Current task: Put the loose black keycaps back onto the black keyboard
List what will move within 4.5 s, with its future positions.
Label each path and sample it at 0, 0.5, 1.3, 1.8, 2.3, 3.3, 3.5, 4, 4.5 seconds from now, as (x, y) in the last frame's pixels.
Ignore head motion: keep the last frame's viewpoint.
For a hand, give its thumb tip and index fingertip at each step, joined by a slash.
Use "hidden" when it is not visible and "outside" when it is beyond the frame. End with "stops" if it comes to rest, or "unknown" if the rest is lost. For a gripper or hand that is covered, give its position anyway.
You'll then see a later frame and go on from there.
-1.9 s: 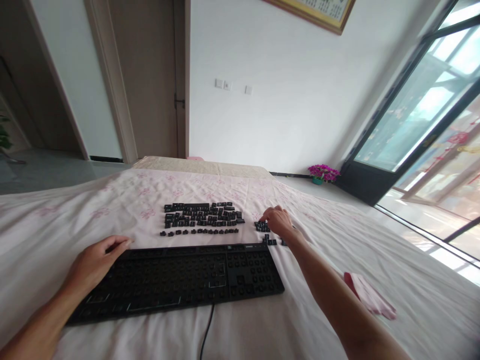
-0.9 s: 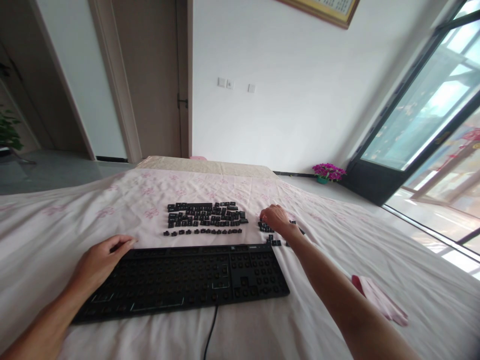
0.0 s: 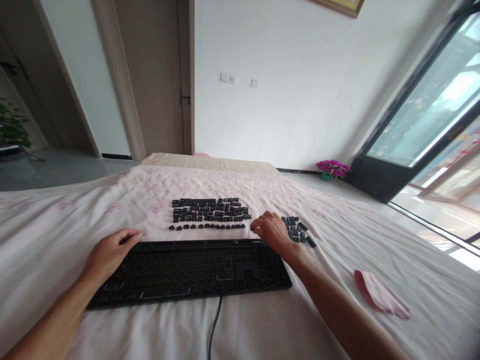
black keycap: (253, 230) (247, 236) (242, 241) stops
right hand: (255, 229)/(253, 229) (250, 234)/(246, 234) (246, 240)/(241, 240) (243, 241)/(241, 245) (247, 242)/(241, 244) (251, 247)/(239, 249) (250, 246)/(240, 248) (251, 248)/(237, 248) (250, 244)/(240, 244)

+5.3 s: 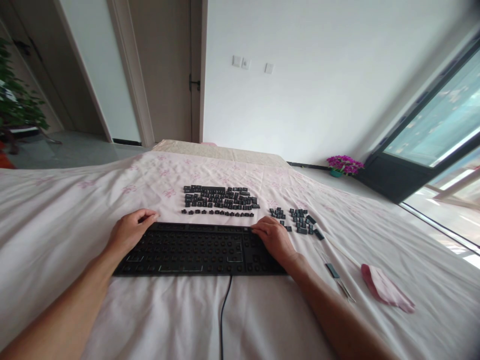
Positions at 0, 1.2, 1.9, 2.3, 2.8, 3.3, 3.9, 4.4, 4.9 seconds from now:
right hand: (255, 229)/(250, 230) (258, 238)/(251, 234) (259, 238)/(244, 233) (264, 237)/(246, 229) (262, 237)/(247, 231) (264, 237)/(250, 233) (289, 208)/(284, 207) (284, 205)/(280, 207) (280, 206)/(278, 206)

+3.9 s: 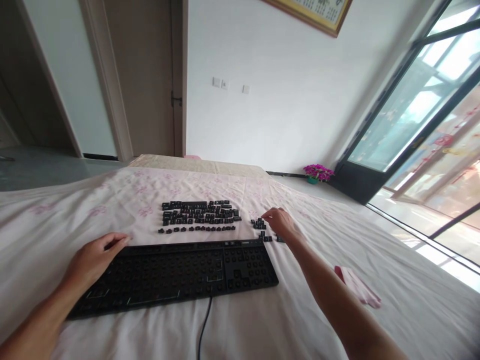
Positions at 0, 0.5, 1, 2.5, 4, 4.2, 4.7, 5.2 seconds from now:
black keycap: hidden hidden (259, 216) (237, 243) stops
black keycap: hidden hidden hidden hidden (253, 220) (253, 221) (252, 219) (234, 234)
right hand: (267, 217)/(263, 217) (264, 215)/(260, 217) (260, 216)/(259, 216) (240, 243)/(235, 248) (256, 219)/(254, 220) (255, 220)/(253, 220) (253, 220)/(251, 219) (236, 236)/(232, 234)

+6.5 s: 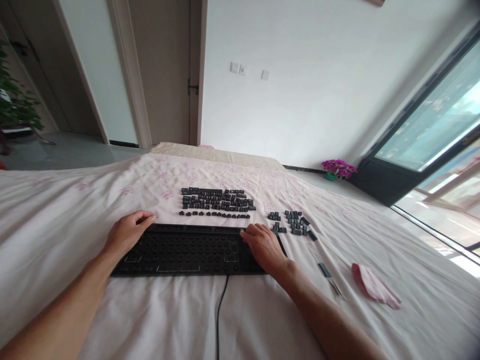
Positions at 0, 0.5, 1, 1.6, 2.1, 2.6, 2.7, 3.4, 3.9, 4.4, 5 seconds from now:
black keycap: hidden hidden hidden hidden (273, 213) (272, 213) (271, 213) (259, 216) (249, 234) stops
right hand: (245, 238)/(244, 241) (245, 238)/(243, 241) (251, 245)/(240, 236) (273, 221)/(260, 217) (282, 211)/(274, 213) (273, 211)/(272, 212) (273, 211)/(272, 212) (262, 214)/(258, 214) (251, 236)/(247, 236) stops

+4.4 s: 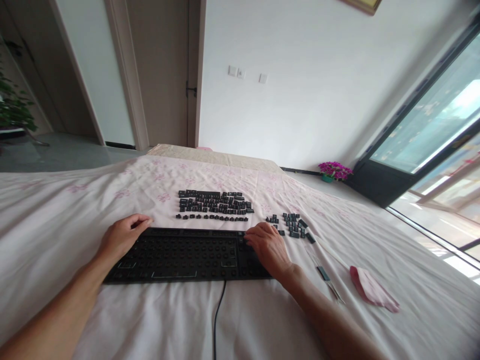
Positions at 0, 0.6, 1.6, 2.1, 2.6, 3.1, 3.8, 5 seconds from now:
black keycap: hidden hidden (276, 216) (276, 216) (274, 213) (273, 213) (255, 240) (252, 240)
right hand: (248, 240)/(243, 239) (247, 240)/(243, 240) (258, 246)/(246, 237) (281, 215)/(275, 215) (276, 214)/(275, 213) (277, 217)/(273, 214) (258, 240)/(253, 238) (261, 244)/(249, 243)

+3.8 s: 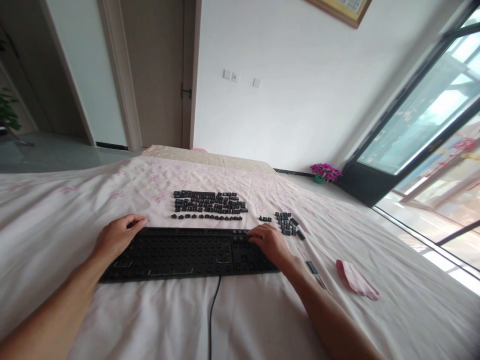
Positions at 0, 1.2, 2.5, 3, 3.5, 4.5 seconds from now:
black keycap: (261, 218) (261, 218) (260, 219) (259, 218) (255, 218) (237, 243)
right hand: (252, 237)/(247, 236) (254, 240)/(243, 240) (260, 219)/(259, 217) (259, 219)/(258, 219) (257, 220)/(254, 219) (238, 245)/(235, 244)

